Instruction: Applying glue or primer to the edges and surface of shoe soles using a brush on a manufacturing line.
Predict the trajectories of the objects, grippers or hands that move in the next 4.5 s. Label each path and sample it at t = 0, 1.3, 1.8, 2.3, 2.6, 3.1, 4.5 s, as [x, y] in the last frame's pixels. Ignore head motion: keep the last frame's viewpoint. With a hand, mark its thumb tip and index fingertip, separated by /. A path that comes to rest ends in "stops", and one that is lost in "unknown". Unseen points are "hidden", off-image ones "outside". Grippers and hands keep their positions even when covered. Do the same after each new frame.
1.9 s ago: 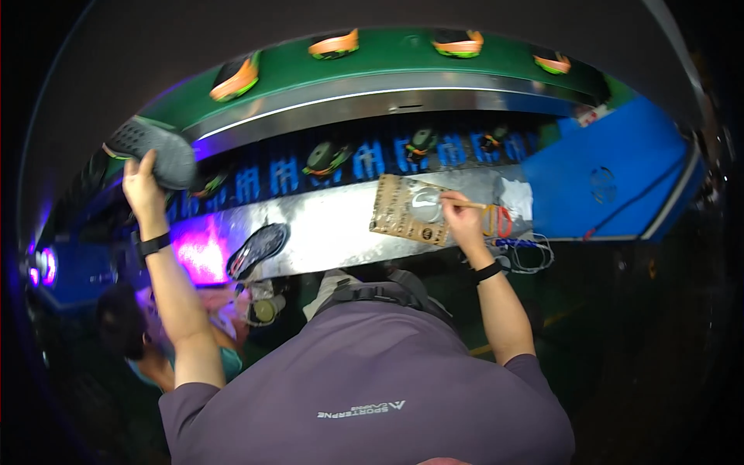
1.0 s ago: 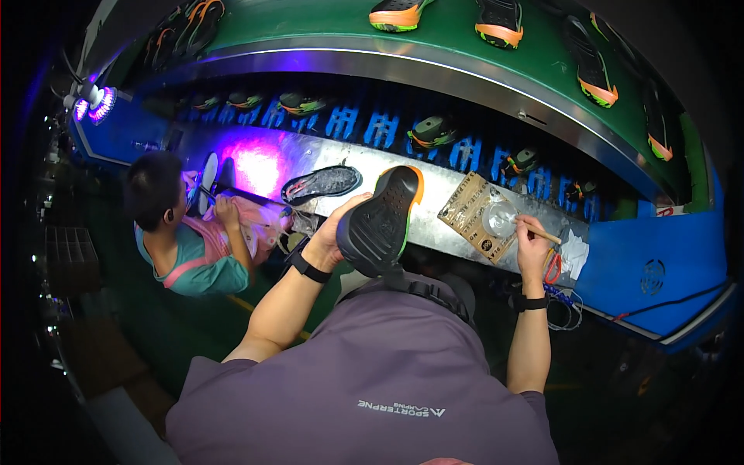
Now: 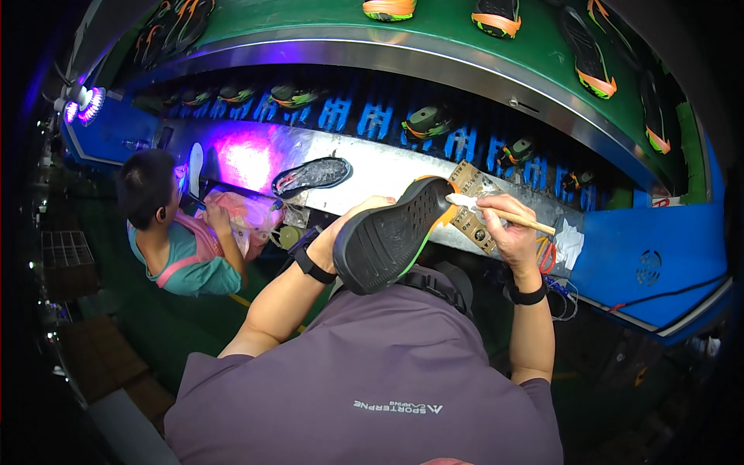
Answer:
wooden-handled glue brush: [500, 214] [483, 243] [487, 250] [515, 204] [511, 209] [518, 213] [489, 203]
black sole with orange heel: [393, 235] [401, 220] [403, 219] [384, 220] [384, 218] [395, 217] [397, 228]
left hand: [387, 206]/[410, 211] [389, 204]/[402, 152] [388, 200]/[402, 155] [371, 197]/[393, 177] [371, 199]/[391, 175] [377, 210]/[390, 167] [379, 219]/[399, 171]
right hand: [486, 213]/[481, 205] [462, 239]/[457, 232] [466, 246]/[460, 236] [504, 201]/[503, 201] [500, 207]/[500, 206] [504, 209]/[500, 201] [472, 203]/[466, 189]

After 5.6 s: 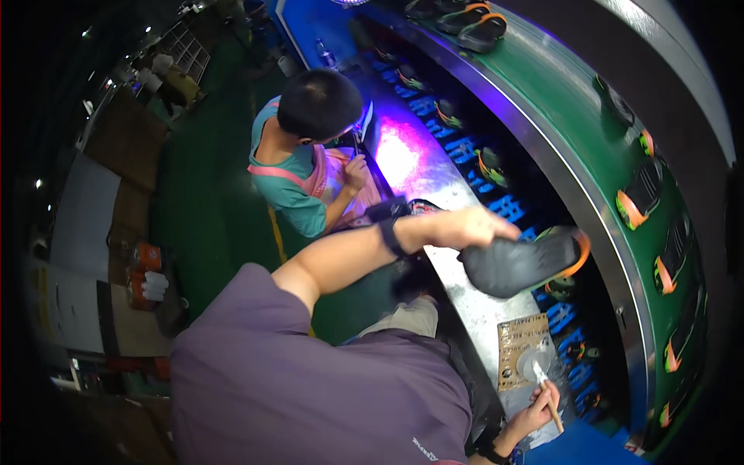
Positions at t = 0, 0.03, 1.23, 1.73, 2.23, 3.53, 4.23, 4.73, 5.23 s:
wooden-handled glue brush: [548, 396] [548, 395] [548, 400] [547, 397] [544, 398] [545, 412] [546, 393] [549, 406] [530, 420]
black sole with orange heel: [524, 260] [540, 238] hidden [662, 276] stops
black sole with orange heel: hidden hidden [527, 115] [495, 346] [522, 358] [520, 375] [517, 344] [534, 341] [540, 349]
left hand: [489, 245]/[516, 236] [504, 219]/[529, 210] [467, 98]/[469, 81] [513, 309]/[524, 319] [498, 375]/[525, 336] [493, 396]/[532, 344] [497, 354]/[515, 341] [498, 385]/[531, 323] [499, 393]/[540, 326]
right hand: [547, 391]/[546, 384] [547, 391]/[546, 383] [541, 384]/[539, 380] [544, 389]/[543, 388] [544, 393]/[543, 390] [535, 405]/[538, 398] [543, 386]/[543, 385] [543, 397]/[544, 394] [519, 412]/[521, 406]

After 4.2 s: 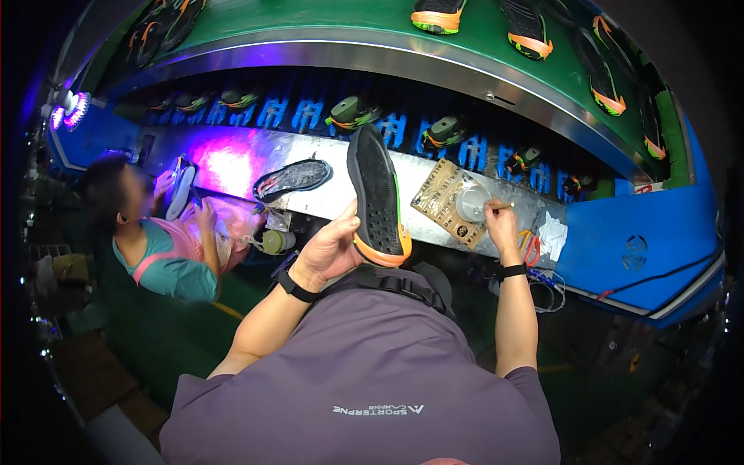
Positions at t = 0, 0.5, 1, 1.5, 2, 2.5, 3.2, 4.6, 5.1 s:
wooden-handled glue brush: [498, 208] [509, 215] [478, 240] [472, 246] [466, 236] [470, 245] [459, 243] [478, 198] [477, 193]
black sole with orange heel: [378, 195] [380, 176] [389, 176] [391, 182] [386, 179] [374, 182] [375, 239] hidden outside
left hand: [359, 219]/[382, 195] [384, 242]/[371, 168] [393, 247]/[375, 161] [390, 249]/[378, 163] [386, 248]/[376, 161] [386, 246]/[383, 192] [384, 247]/[378, 196] [200, 26]/[197, 34] [151, 84]/[138, 77]
right hand: [488, 206]/[488, 205] [494, 213]/[493, 210] [457, 244]/[452, 237] [452, 246]/[446, 241] [447, 236]/[441, 227] [448, 241]/[444, 236] [442, 242]/[436, 236] [470, 193]/[464, 191] [465, 189]/[459, 189]

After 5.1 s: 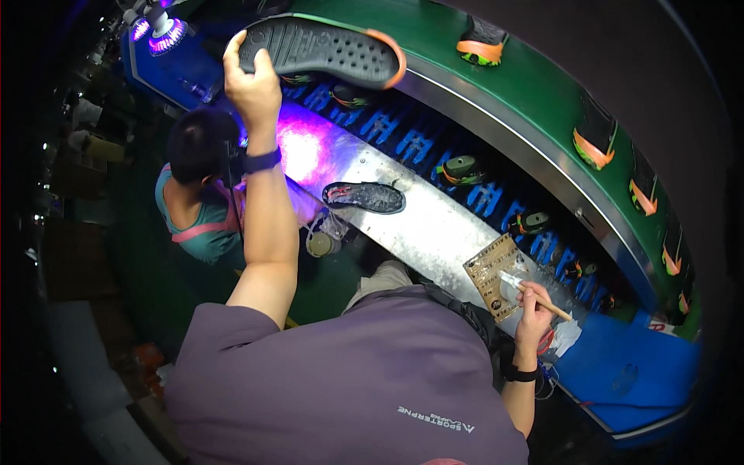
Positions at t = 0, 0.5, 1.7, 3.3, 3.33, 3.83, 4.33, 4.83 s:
wooden-handled glue brush: [536, 296] [536, 307] [530, 292] [534, 292] [534, 295] [535, 317] [531, 296] [543, 300]
black sole with orange heel: [322, 53] [422, 276] [445, 259] [476, 278] [476, 278] [477, 268] [480, 285] [477, 246]
left hand: [266, 49]/[252, 33] [422, 235]/[440, 226] [424, 268]/[450, 250] [468, 314]/[482, 253] [468, 313]/[482, 253] [467, 300]/[481, 241] [455, 325]/[478, 266] [463, 301]/[467, 223]
right hand: [528, 290]/[523, 286] [530, 302]/[526, 297] [525, 287]/[524, 286] [522, 286]/[522, 275] [521, 289]/[521, 279] [525, 313]/[524, 302] [523, 291]/[522, 291] [534, 294]/[534, 290]

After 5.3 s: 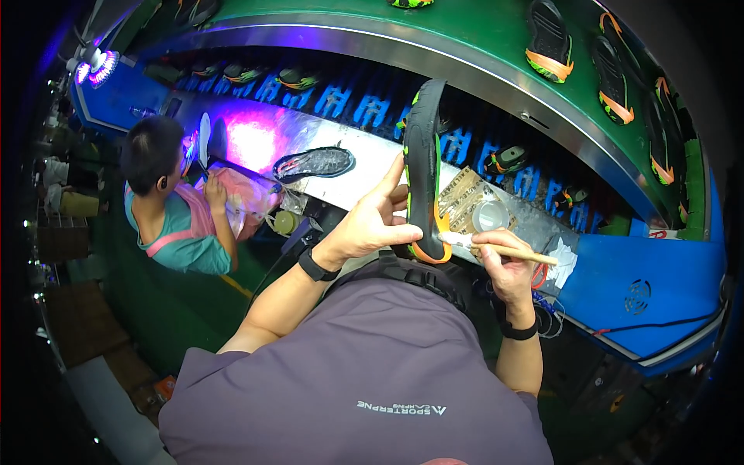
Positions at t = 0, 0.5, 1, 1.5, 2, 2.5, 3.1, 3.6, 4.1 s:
wooden-handled glue brush: [500, 248] [495, 248] [490, 248] [484, 247] [487, 253] [489, 243] [510, 247] [506, 221] [503, 205]
black sole with orange heel: [425, 172] [424, 178] [420, 181] [413, 174] [398, 194] [392, 257] [371, 112] outside outside
left hand: [422, 237]/[405, 153] [416, 244]/[405, 155] [411, 243]/[404, 158] [403, 238]/[395, 150] [403, 249]/[401, 193] [402, 253]/[401, 196] [320, 139]/[359, 102] [306, 12]/[266, 4] [325, 6]/[314, 1]
right hand: [483, 249]/[478, 240] [477, 250]/[471, 240] [471, 248]/[465, 240] [466, 247]/[461, 238] [469, 249]/[464, 243] [475, 238]/[471, 229] [502, 241]/[497, 230] [501, 217]/[494, 209] [491, 205]/[499, 195]

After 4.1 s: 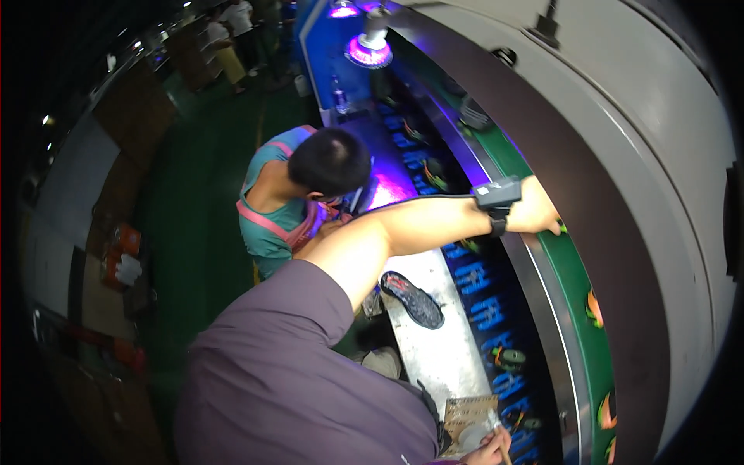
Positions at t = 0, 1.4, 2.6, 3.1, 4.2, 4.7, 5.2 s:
wooden-handled glue brush: [500, 441] outside outside outside outside outside [495, 452]
black sole with orange heel: hidden [516, 256] [450, 431] [446, 450] [466, 452] [471, 440] [463, 452]
left hand: [542, 222]/[539, 207] [510, 262]/[525, 250] [464, 411]/[471, 424] [465, 427]/[469, 440] [476, 449]/[507, 413] [480, 436]/[504, 400] [432, 458]/[468, 431]
right hand: [494, 435]/[504, 433] [497, 455]/[497, 451] outside/[504, 464] [507, 463]/[511, 459] outside/[505, 464] outside [491, 444]/[491, 443]

